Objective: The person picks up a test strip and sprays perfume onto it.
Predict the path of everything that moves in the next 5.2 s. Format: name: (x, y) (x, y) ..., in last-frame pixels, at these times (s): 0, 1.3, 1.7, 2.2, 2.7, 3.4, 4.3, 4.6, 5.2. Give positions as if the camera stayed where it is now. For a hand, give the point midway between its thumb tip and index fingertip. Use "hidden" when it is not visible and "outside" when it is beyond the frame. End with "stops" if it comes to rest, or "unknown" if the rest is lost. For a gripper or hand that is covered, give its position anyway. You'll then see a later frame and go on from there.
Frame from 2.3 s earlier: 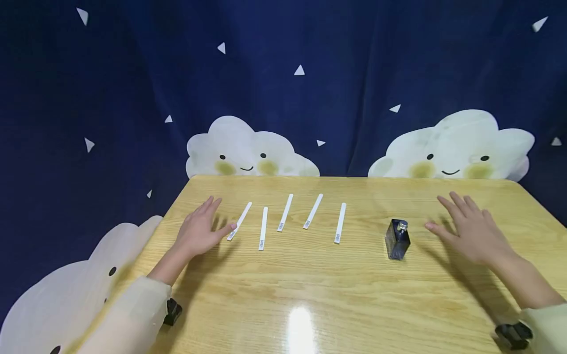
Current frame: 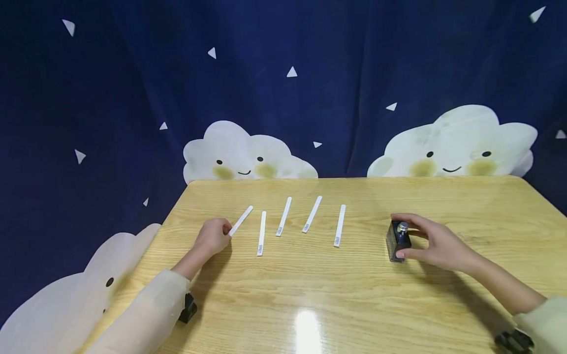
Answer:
dark glass perfume bottle: (398, 241) (395, 243) (396, 241) (394, 236) (388, 235) (378, 232) (358, 223) (352, 227) (349, 230)
white paper test strip: (239, 222) (242, 221) (240, 218) (254, 215) (270, 216) (285, 217) (300, 215) stops
left hand: (233, 233) (235, 232) (239, 226) (252, 227) (266, 228) (280, 228) (293, 229) stops
right hand: (395, 235) (391, 237) (393, 235) (391, 227) (385, 220) (370, 221) (344, 215) (340, 221) (337, 223)

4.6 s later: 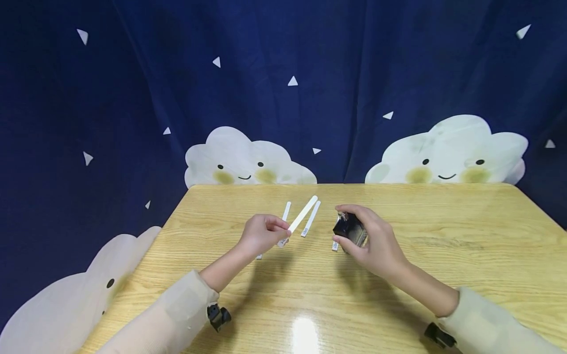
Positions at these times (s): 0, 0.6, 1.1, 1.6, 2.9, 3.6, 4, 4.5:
dark glass perfume bottle: (350, 230) (347, 233) (352, 228) (351, 233) (371, 239) (380, 239) stops
white paper test strip: (299, 218) (301, 223) (300, 224) (300, 227) (271, 225) (244, 225) (238, 226) (247, 224)
left hand: (293, 232) (295, 235) (294, 235) (294, 237) (266, 233) (241, 232) stops
right hand: (338, 224) (335, 226) (339, 221) (337, 225) (361, 229) (372, 227) stops

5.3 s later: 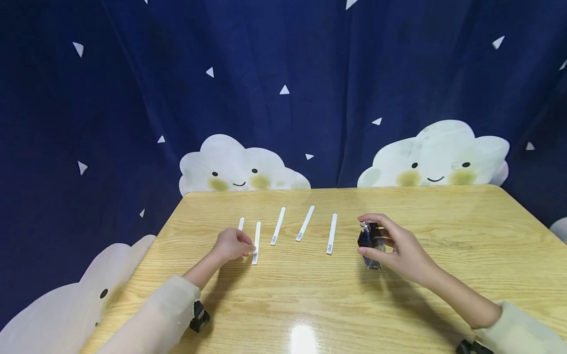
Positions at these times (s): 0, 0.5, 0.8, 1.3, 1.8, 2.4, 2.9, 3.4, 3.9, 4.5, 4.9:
dark glass perfume bottle: (371, 245) (372, 246) (372, 246) (373, 247) (371, 249) (372, 249) (374, 250) (374, 251) (371, 249) (362, 244) (358, 238)
white paper test strip: (257, 242) (257, 242) (259, 239) (260, 240) (255, 240) (256, 242) (260, 235) (256, 230) (261, 229) (272, 231) (282, 232)
left hand: (255, 247) (259, 254) (257, 254) (255, 256) (253, 255) (254, 255) (254, 250) (256, 244) (262, 244) (273, 247) (281, 249)
right hand: (362, 233) (362, 235) (361, 235) (362, 236) (361, 238) (361, 239) (363, 240) (362, 240) (358, 240) (351, 234) (347, 228)

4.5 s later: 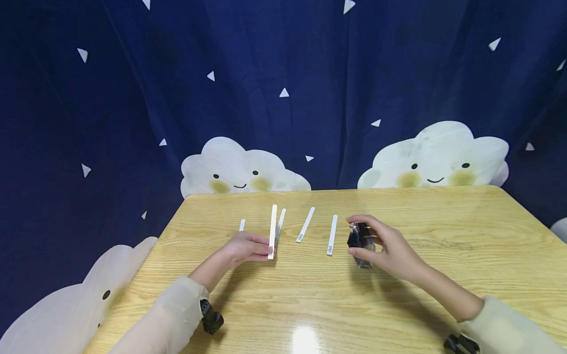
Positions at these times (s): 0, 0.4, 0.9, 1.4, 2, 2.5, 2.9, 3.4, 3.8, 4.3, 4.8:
dark glass perfume bottle: (361, 244) (357, 238) (352, 234) (348, 232) (347, 232) (349, 232) (351, 231) (361, 235) stops
white paper test strip: (272, 232) (281, 233) (287, 234) (298, 237) (301, 236) (301, 237) (297, 238) (275, 238) (258, 236) (257, 242) (257, 252)
left hand: (274, 248) (282, 249) (288, 251) (297, 254) (301, 255) (301, 255) (299, 255) (277, 254) (261, 250) (256, 247) (265, 242)
right hand: (351, 234) (347, 229) (341, 226) (336, 225) (335, 226) (337, 227) (339, 224) (349, 227) stops

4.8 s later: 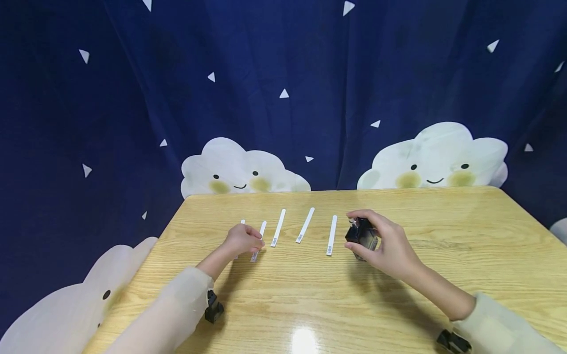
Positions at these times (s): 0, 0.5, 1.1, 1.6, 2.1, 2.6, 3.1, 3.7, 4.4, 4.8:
dark glass perfume bottle: (361, 237) (361, 237) (361, 239) (360, 239) (361, 239) (362, 238) (363, 239) (359, 238) (352, 233) (346, 232)
white paper test strip: (278, 227) (278, 227) (284, 225) (284, 225) (287, 227) (288, 227) (286, 222) (286, 225) (301, 231) (305, 233)
left hand: (265, 242) (279, 236) (277, 237) (279, 236) (278, 234) (278, 239) (284, 233) (288, 239) (299, 246) (303, 247)
right hand: (350, 230) (349, 231) (349, 233) (348, 234) (349, 233) (350, 233) (351, 234) (346, 233) (340, 227) (335, 225)

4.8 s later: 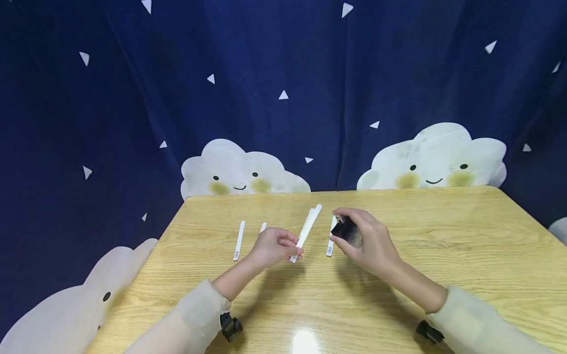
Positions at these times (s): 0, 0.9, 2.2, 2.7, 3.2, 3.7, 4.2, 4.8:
dark glass perfume bottle: (346, 232) (347, 232) (356, 232) stops
white paper test strip: (306, 233) (303, 233) (275, 239) (273, 239) (281, 254) stops
left hand: (303, 248) (301, 248) (276, 248) (274, 248) (279, 253) (291, 241) (303, 236) (302, 234)

